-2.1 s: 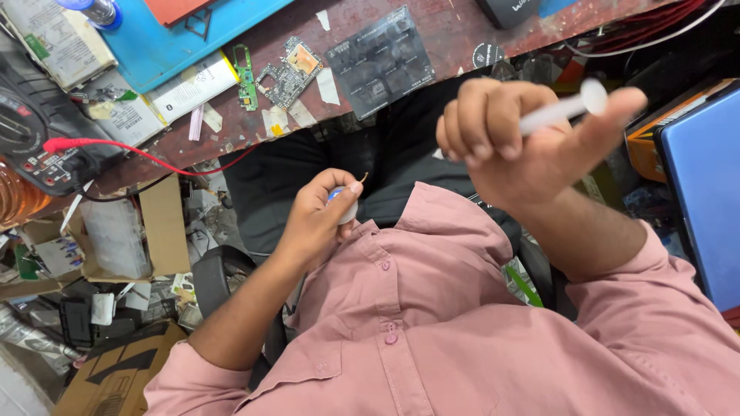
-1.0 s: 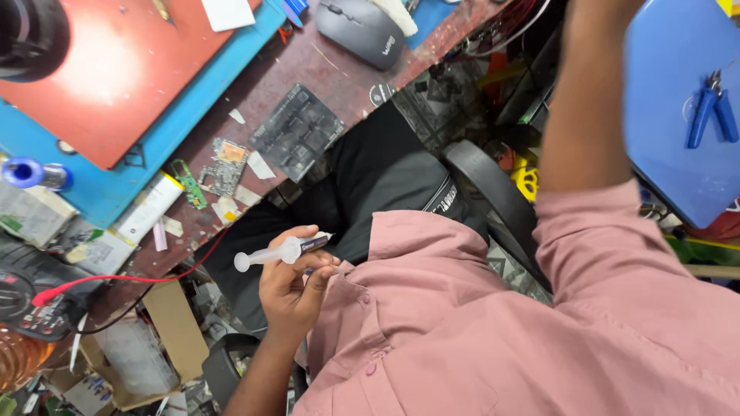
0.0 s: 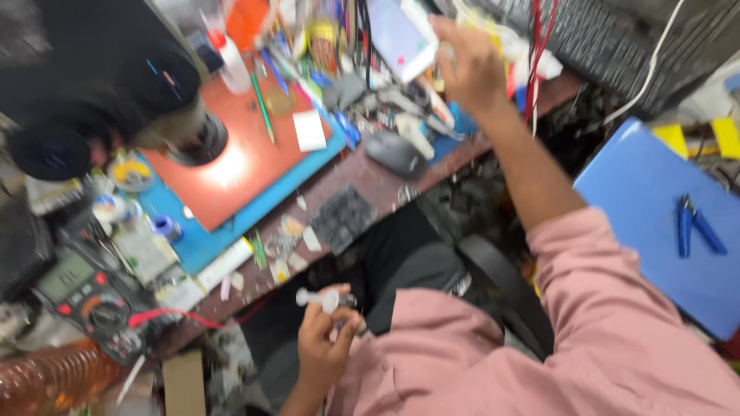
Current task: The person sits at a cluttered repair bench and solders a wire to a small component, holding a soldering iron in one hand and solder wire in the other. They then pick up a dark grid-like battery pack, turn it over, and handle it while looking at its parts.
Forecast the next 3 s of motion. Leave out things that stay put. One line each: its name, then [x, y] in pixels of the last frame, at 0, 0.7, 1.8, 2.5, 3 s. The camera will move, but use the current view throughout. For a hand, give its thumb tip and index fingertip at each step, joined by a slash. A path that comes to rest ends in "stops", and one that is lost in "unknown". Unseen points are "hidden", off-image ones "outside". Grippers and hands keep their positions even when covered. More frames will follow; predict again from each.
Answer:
white flux syringe: [328, 300] [337, 295] [334, 262] stops
small spool of solder wick: [349, 327] [353, 321] [354, 292] stops
dark grey computer mouse: [395, 154] [395, 154] [397, 151] [399, 162] [398, 168]
left hand: [357, 319]/[353, 316] [367, 316]/[361, 313] [366, 275]/[361, 273] stops
right hand: [435, 49]/[432, 13] [427, 204]/[429, 198] [379, 160]/[376, 143] [383, 170]/[380, 155] [385, 175]/[380, 160]

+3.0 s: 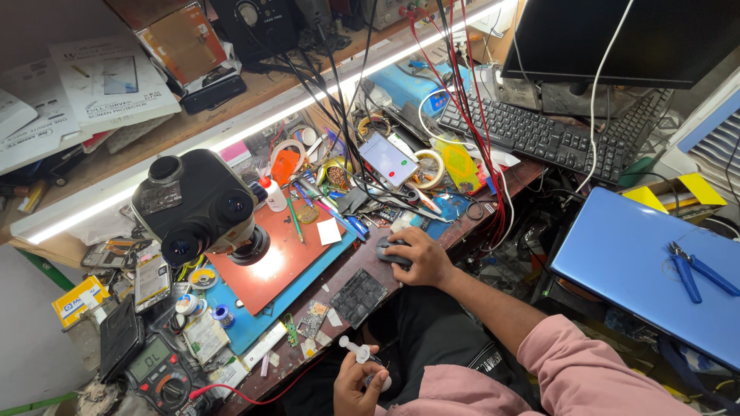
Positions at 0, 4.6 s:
white flux syringe: [360, 352] [353, 382]
small spool of solder wick: [379, 381] outside
dark grey computer mouse: [393, 253] [399, 267]
left hand: [389, 365]/[387, 363] [375, 404]/[378, 406]
right hand: [397, 265]/[389, 253] [399, 275]/[402, 263]

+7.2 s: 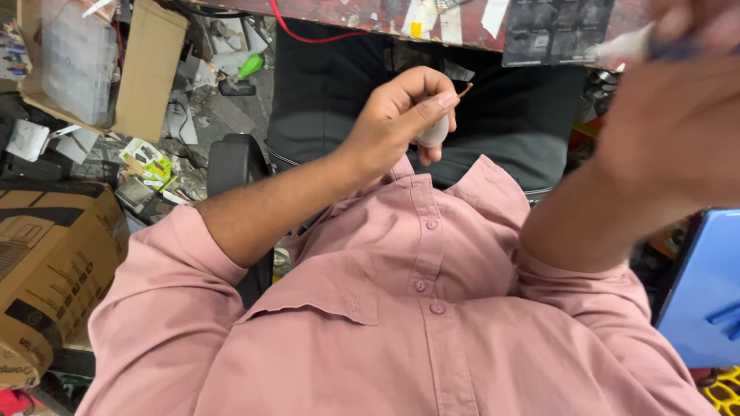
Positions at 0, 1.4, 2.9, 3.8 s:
white flux syringe: [671, 46] [548, 116] stops
right hand: outside/[733, 70] outside/[655, 176] outside/[659, 182] [726, 155]/[660, 181]

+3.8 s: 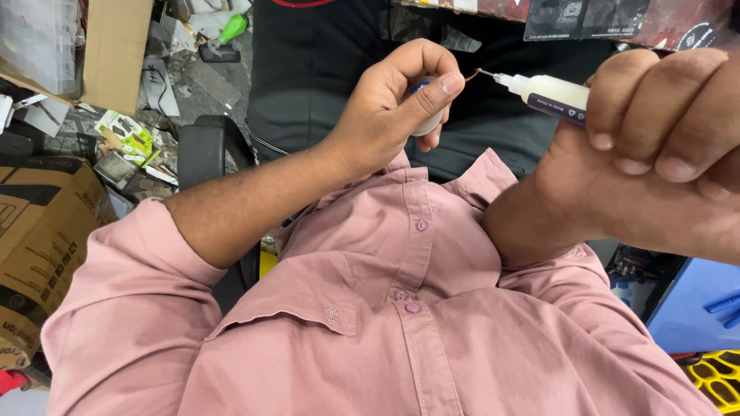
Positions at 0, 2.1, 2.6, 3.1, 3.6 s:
left hand: [452, 80]/[451, 88] [450, 93]/[444, 97] [462, 110]/[454, 114] [448, 112]/[442, 114] [448, 103]/[442, 105]

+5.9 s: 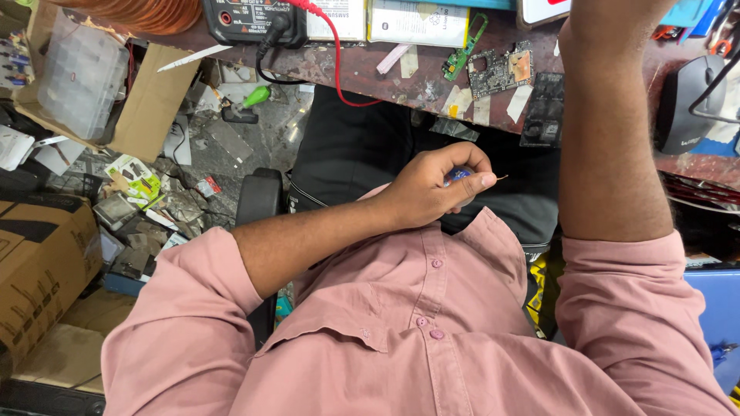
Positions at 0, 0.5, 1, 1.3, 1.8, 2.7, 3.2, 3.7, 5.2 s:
small spool of solder wick: [460, 181] [460, 181] [460, 179] [456, 187] [465, 174] stops
black soldering iron: hidden hidden [705, 46] [659, 133] [642, 159] [566, 178] [557, 191] [551, 193] [553, 199]
left hand: [489, 182]/[484, 181] [490, 183]/[485, 183] [488, 180]/[483, 182] [478, 180]/[475, 181] [475, 148]/[476, 152] [475, 131]/[481, 144] [482, 133]/[486, 148] [480, 134]/[486, 146] [485, 139]/[484, 156]

